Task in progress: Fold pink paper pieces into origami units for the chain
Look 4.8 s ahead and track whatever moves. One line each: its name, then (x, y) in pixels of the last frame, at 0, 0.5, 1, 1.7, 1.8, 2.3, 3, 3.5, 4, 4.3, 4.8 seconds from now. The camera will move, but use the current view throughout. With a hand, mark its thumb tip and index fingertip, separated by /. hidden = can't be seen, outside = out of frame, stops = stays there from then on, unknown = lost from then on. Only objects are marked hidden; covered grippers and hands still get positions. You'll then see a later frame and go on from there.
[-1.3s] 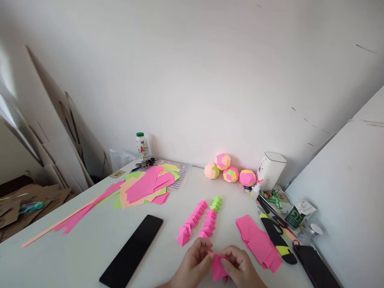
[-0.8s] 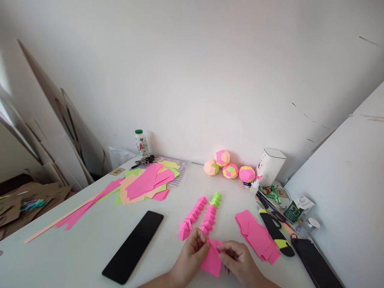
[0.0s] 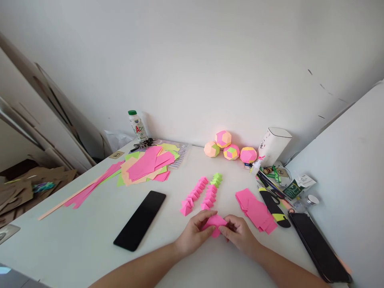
small pink origami paper: (215, 224) (215, 225) (216, 227) (216, 229) (216, 229) (215, 230) (215, 229) (217, 230) (216, 233) (216, 234) (216, 236)
left hand: (216, 227)/(218, 214) (217, 229)/(219, 217) (218, 228)/(225, 230) (218, 229)/(218, 240) (218, 229)/(217, 241) (218, 230)/(216, 241) (217, 229)/(217, 234) (217, 227)/(214, 235) (218, 226)/(217, 231) (218, 226)/(217, 232) (216, 230)/(210, 232)
right hand: (219, 227)/(220, 231) (220, 227)/(222, 232) (221, 225)/(224, 223) (221, 227)/(222, 229) (220, 227)/(222, 230) (221, 227)/(222, 231) (223, 225)/(225, 229) (223, 224)/(222, 224) (221, 226)/(217, 231) (220, 226)/(217, 232) (219, 229)/(217, 236)

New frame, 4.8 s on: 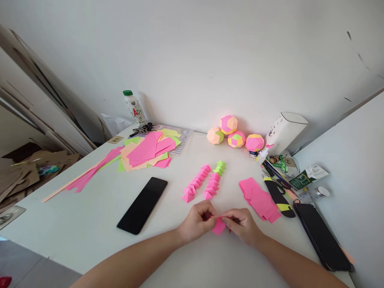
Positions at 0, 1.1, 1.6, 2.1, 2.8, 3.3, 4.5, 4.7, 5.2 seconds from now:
small pink origami paper: (219, 225) (216, 225) (219, 218) (220, 213) (218, 220) (218, 218) (219, 227) (220, 226) (220, 207)
left hand: (219, 219)/(213, 221) (217, 223)/(216, 225) (216, 205)/(211, 209) (217, 207)/(217, 210) (222, 218)/(221, 209) (221, 215)/(219, 209) (222, 218)/(216, 223) (221, 217)/(214, 222) (219, 211)/(214, 213)
right hand: (222, 218)/(220, 224) (226, 222)/(227, 229) (228, 211)/(227, 215) (226, 212)/(224, 211) (223, 216)/(220, 213) (222, 221)/(218, 216) (223, 220)/(226, 228) (223, 218)/(225, 225) (224, 217)/(226, 223)

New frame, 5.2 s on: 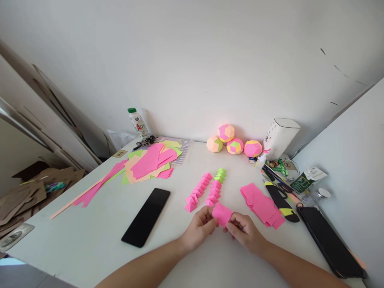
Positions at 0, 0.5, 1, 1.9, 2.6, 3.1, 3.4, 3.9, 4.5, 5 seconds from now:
small pink origami paper: (222, 214) (223, 221) (223, 225) stops
left hand: (220, 218)/(216, 220) (220, 217)/(217, 219) (222, 223)/(221, 219) (224, 224)/(223, 219) (224, 225)/(224, 221) (225, 227)/(225, 225) (224, 228)/(223, 227) (223, 225)/(222, 225) (223, 223)/(224, 229) (223, 225)/(224, 231)
right hand: (226, 224)/(229, 230) (227, 223)/(230, 231) (227, 221)/(224, 218) (226, 224)/(224, 222) (226, 224)/(224, 223) (225, 226)/(224, 228) (225, 227)/(223, 230) (224, 231)/(221, 227) (224, 225)/(223, 224) (224, 224)/(223, 231)

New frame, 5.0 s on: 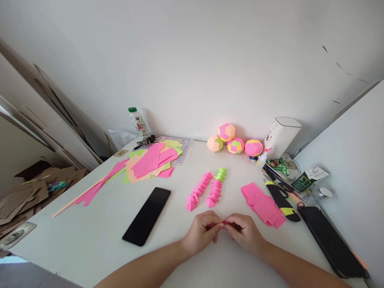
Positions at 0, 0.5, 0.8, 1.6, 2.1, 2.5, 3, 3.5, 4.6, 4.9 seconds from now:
left hand: (223, 224)/(224, 230) (223, 224)/(226, 227) (224, 225)/(226, 227) (225, 228)/(217, 235) (224, 226)/(221, 230) (225, 227)/(215, 232) (222, 219)/(221, 233) (220, 215)/(219, 228) (224, 223)/(221, 228) (222, 218)/(218, 226)
right hand: (225, 224)/(224, 230) (224, 225)/(223, 234) (224, 225)/(223, 236) (226, 229)/(230, 243) (227, 225)/(229, 235) (228, 227)/(230, 236) (233, 222)/(228, 224) (229, 231)/(224, 224) (228, 230)/(222, 233) (231, 235)/(222, 234)

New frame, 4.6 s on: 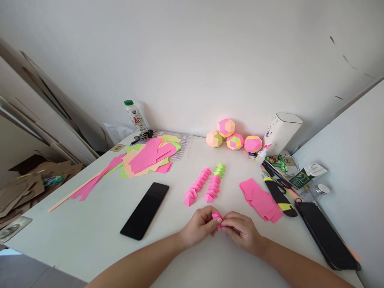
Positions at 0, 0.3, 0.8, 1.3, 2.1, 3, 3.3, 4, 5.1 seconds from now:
left hand: (222, 218)/(219, 223) (220, 213)/(217, 221) (223, 217)/(218, 225) (224, 218)/(226, 225) (223, 222)/(220, 228) (221, 216)/(214, 221) (220, 212)/(219, 219) (222, 219)/(226, 221) (222, 225)/(224, 211)
right hand: (226, 225)/(220, 227) (229, 230)/(220, 229) (227, 231)/(217, 232) (224, 219)/(223, 224) (224, 219)/(225, 225) (227, 220)/(230, 221) (226, 219)/(228, 221) (224, 220)/(221, 225) (228, 225)/(228, 225)

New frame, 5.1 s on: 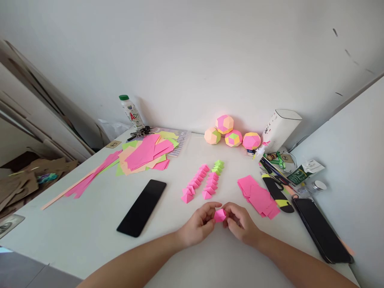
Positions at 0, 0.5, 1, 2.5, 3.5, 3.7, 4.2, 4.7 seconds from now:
left hand: (220, 222)/(222, 207) (223, 220)/(220, 220) (219, 210)/(216, 214) (221, 222)/(223, 210) (223, 224)/(226, 214) (223, 226)/(226, 217) (217, 212)/(222, 207) (215, 204)/(213, 212)
right hand: (226, 222)/(226, 221) (222, 215)/(226, 221) (222, 226)/(227, 225) (222, 219)/(224, 225) (223, 226)/(219, 210) (224, 228)/(219, 211) (225, 217)/(219, 216) (223, 213)/(219, 218)

